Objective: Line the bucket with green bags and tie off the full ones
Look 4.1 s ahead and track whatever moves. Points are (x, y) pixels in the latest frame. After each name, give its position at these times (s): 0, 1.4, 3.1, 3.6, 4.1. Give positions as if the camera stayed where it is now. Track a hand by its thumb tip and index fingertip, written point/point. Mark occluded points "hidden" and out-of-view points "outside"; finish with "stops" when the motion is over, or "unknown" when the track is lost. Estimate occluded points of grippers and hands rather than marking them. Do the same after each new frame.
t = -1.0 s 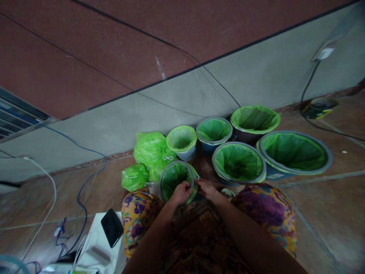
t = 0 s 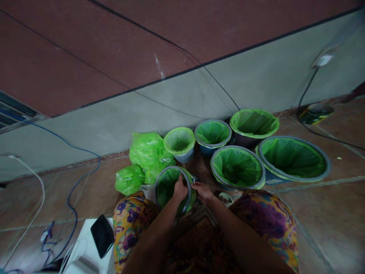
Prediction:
grey-rimmed bucket with green liner: (174, 190) (174, 186) (178, 187) (182, 190) (181, 187)
left hand: (190, 185)/(185, 177) (184, 192)/(187, 191) (193, 202)/(193, 195) unknown
right hand: (189, 185)/(191, 187) (189, 184)/(192, 185) (192, 180)/(196, 183) (197, 184)/(199, 185) (200, 182)/(202, 183)

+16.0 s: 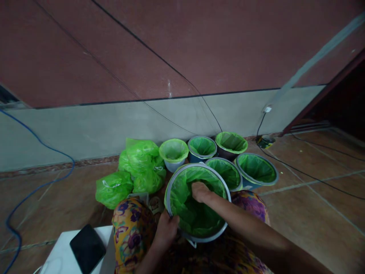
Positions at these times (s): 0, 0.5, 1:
grey-rimmed bucket with green liner: (197, 202) (199, 202) (205, 202)
right hand: (189, 193)/(191, 191) (187, 189)/(185, 189) (186, 199)/(182, 192)

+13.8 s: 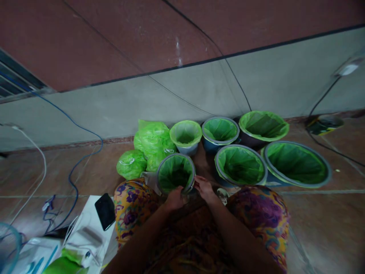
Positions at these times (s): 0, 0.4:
left hand: (184, 198)/(185, 191) (187, 184)/(186, 185)

